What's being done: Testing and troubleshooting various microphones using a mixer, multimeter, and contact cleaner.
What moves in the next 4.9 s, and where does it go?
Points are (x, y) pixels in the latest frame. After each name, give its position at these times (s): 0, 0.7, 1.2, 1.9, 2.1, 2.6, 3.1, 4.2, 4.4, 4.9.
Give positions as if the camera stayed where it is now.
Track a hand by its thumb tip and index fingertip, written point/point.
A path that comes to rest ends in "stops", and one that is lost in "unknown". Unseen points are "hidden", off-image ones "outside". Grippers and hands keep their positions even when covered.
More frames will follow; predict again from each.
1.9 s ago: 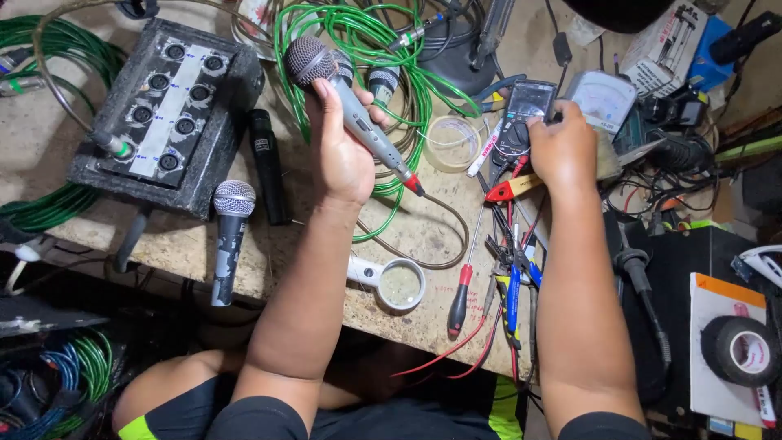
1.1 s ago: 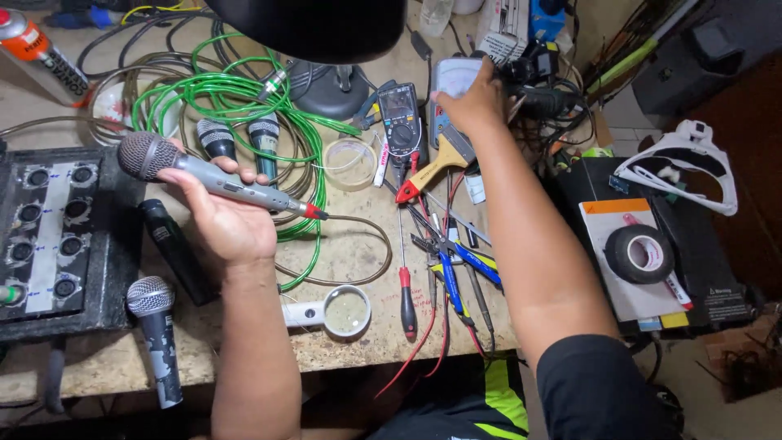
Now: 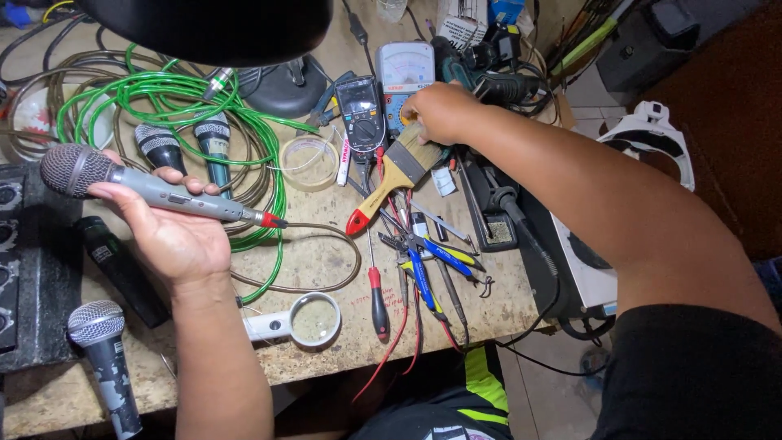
gray microphone: (137, 188) (137, 193) (140, 191) (159, 185) (159, 185) (152, 178) (133, 190) (98, 207) (121, 189) (169, 181)
brown microphone cable with red XLR plug: (268, 220) (268, 221) (270, 222) (278, 218) (279, 217) (275, 211) (262, 216) (238, 231) (243, 232) (262, 241)
paintbrush with red-tipped handle: (397, 171) (449, 192) (434, 204) stops
teal-handled pliers: (474, 95) (474, 95) (448, 121) (508, 83) (507, 109) (486, 118) stops
white analog multimeter: (407, 86) (407, 86) (407, 86) (407, 86) (407, 86) (407, 88) (411, 74) (424, 63) stops
black digital multimeter: (360, 114) (360, 114) (360, 114) (360, 114) (360, 114) (360, 114) (360, 114) (375, 130) (365, 143) (372, 134)
white marker with blue cap: (343, 159) (343, 159) (343, 159) (343, 159) (343, 159) (343, 159) (343, 159) (343, 159) (343, 159) (346, 139)
left hand: (93, 193)/(115, 152) (87, 198)/(112, 155) (92, 197)/(115, 157) (112, 186)/(143, 159) (112, 185)/(139, 156) (104, 182)/(161, 169) (85, 194)/(106, 158) (31, 221)/(70, 172) (56, 197)/(118, 156) (124, 174)/(155, 157)
right hand: (422, 144)/(409, 122) (505, 183)/(531, 201) (483, 121)/(469, 102) (547, 48)/(523, 36) (525, 81)/(516, 87) (393, 22)/(398, 59) (401, 12)/(410, 45) (354, 88)/(370, 97) (354, 126)/(360, 108) (340, 113)/(365, 90)

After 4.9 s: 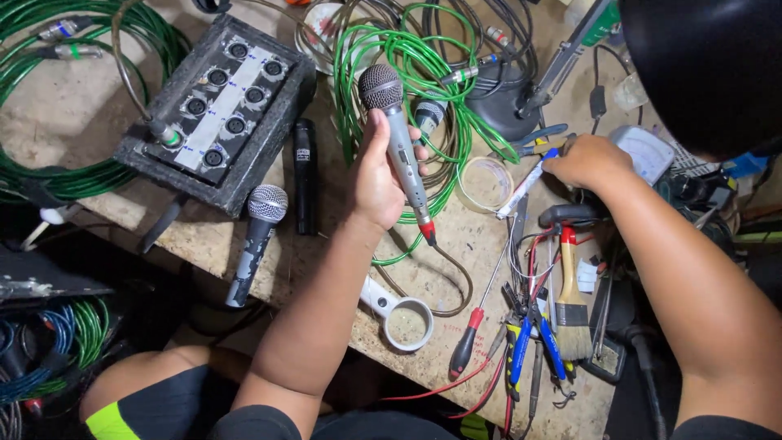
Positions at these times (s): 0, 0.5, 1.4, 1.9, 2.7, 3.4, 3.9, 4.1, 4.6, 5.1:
gray microphone: (398, 137) (405, 141) (420, 137) (423, 138) (418, 134) (423, 161) outside outside outside outside
brown microphone cable with red XLR plug: (428, 230) (425, 227) (425, 227) (421, 230) (421, 230) (459, 258) (434, 334) (416, 386) (442, 408) (430, 426)
slim tool with yellow tip: hidden (532, 175) (463, 214) (460, 217) (456, 213) (462, 230) (466, 239) stops
left hand: (379, 114)/(399, 112) (386, 115)/(407, 111) (412, 124)/(420, 110) (420, 130)/(418, 114) (417, 127)/(415, 112) (380, 155)/(417, 114) (250, 425)/(222, 354) (227, 354)/(210, 321) (273, 309)/(268, 310) (294, 329)/(286, 318)
right hand: (544, 163)/(574, 157) (540, 195)/(532, 171) (478, 229)/(481, 219) (474, 229)/(477, 229) (474, 231)/(474, 212) (452, 228)/(436, 198) outside/(397, 436) outside outside outside

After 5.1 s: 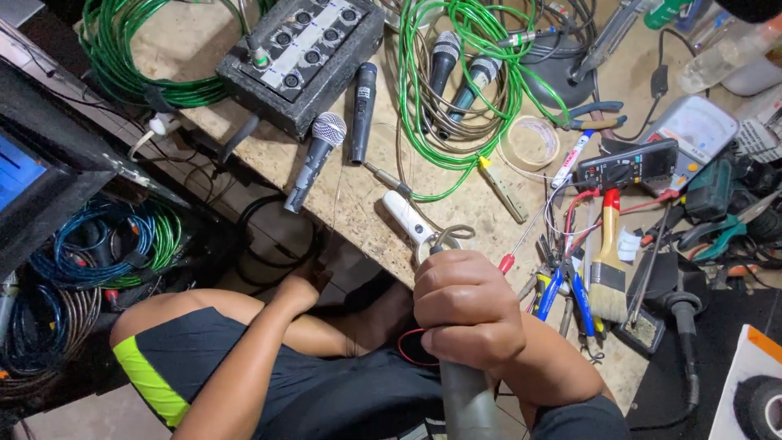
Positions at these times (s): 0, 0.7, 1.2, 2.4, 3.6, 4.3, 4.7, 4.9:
gray microphone: (467, 397) (482, 409) (484, 414) (337, 141) (270, 113) (419, 116) (388, 119) (332, 57)
brown microphone cable with red XLR plug: (450, 237) (457, 247) (453, 226) (442, 211) (435, 128) (456, 209) (449, 215) (506, 214)
left hand: (331, 271)/(324, 263) (431, 289)/(444, 247) (438, 274)/(466, 246) (306, 154)/(363, 120) (289, 82)/(356, 109) (407, 113)/(434, 108) (376, 114)/(406, 113) (319, 47)/(342, 44)
right hand: (435, 349)/(431, 338) (439, 364)/(440, 352) (447, 377)/(435, 363) (470, 237)/(464, 227) (452, 260)/(452, 260) (459, 212)/(446, 208) (447, 210)/(446, 211) (502, 209)/(508, 194)

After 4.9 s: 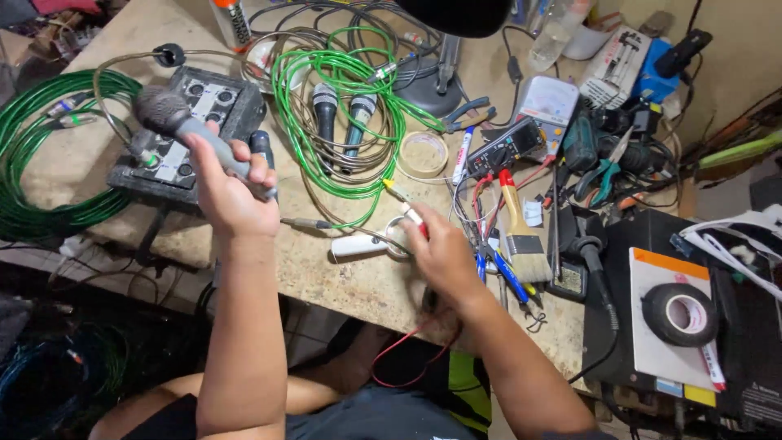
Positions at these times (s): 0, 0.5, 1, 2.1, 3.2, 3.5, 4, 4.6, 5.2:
gray microphone: (205, 143) (311, 231) (302, 231) (310, 228) (311, 200) (305, 199) (311, 199) (305, 203) (264, 218)
brown microphone cable with red XLR plug: (418, 222) (452, 164) stops
orange and white spray can: (231, 22) (231, 22) (231, 22) (208, 0) (367, 257) (364, 243) (364, 241) (382, 239) (494, 75)
left hand: (186, 140)/(213, 129) (313, 226)/(315, 222) (306, 229)/(314, 230) (315, 234)/(305, 222) (285, 180)/(307, 188) (276, 183)/(291, 197) (284, 182)/(296, 195) (281, 186)/(295, 197) (238, 201)/(275, 205)
right hand: (404, 221)/(408, 206) (455, 155)/(466, 147) (469, 93)/(470, 93) (204, 13)/outside (348, 265)/(367, 233) (347, 250)/(364, 219) (350, 253)/(368, 223) (373, 244)/(402, 210) (509, 32)/(539, 3)

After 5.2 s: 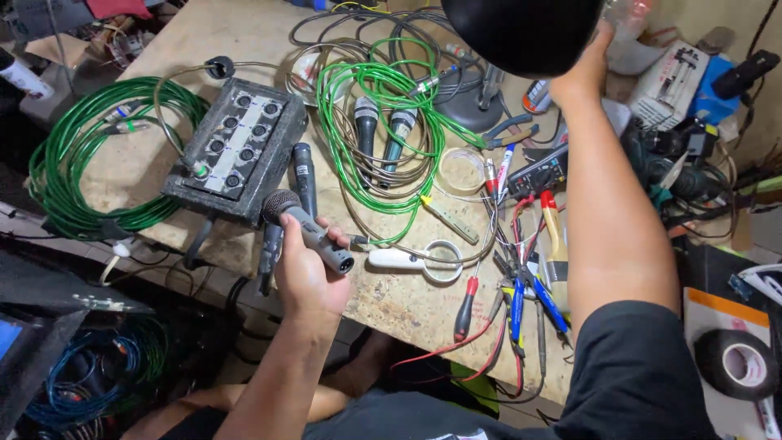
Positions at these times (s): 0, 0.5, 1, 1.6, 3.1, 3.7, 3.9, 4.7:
gray microphone: (309, 232) (284, 237) (300, 222) (303, 206) (311, 260) (437, 369) (436, 370) (427, 378)
brown microphone cable with red XLR plug: (491, 182) (491, 182) (485, 161) (380, 242) (400, 264) (407, 311) (405, 314) (395, 327)
left hand: (285, 215)/(320, 220) (252, 218)/(292, 222) (276, 206)/(295, 213) (274, 196)/(294, 198) (352, 273)/(282, 219) (481, 426)/(490, 416) (472, 433)/(492, 416) (473, 436)/(484, 426)
right hand: (561, 48)/(596, 19) (562, 88)/(585, 68) (479, 168)/(491, 167) (379, 251)/(379, 229) (401, 272)/(386, 259) (433, 332)/(410, 328) (428, 330)/(408, 330) (417, 346)/(400, 343)

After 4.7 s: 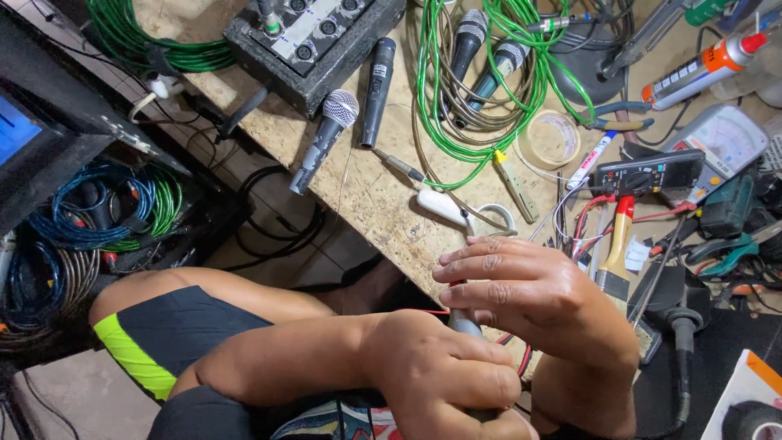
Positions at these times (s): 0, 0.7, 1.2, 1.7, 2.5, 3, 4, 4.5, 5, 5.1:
gray microphone: (470, 348) (466, 358) (300, 162) (329, 162) (306, 139) (327, 142) (222, 91) (315, 136) (343, 154) (377, 219)
brown microphone cable with red XLR plug: (458, 284) (454, 283) (413, 239) (418, 241) (408, 230) (413, 226) (410, 233) (406, 230) (423, 237) (442, 277)
left hand: (512, 431)/(520, 422) (516, 435)/(509, 426) (257, 156)/(306, 120) (283, 144)/(344, 118) (231, 116)/(309, 85) (270, 128)/(340, 101) (143, 83)/(220, 54) (243, 118)/(322, 88) (286, 143)/(358, 110) (376, 224)/(434, 203)
right hand: (473, 312)/(447, 300) (460, 316)/(444, 298) (408, 253)/(406, 229) (413, 241)/(395, 258) (417, 234)/(385, 241) (414, 232)/(387, 225) (407, 247)/(396, 252) (412, 230)/(387, 254) (409, 257)/(392, 240) (407, 304)/(398, 225)

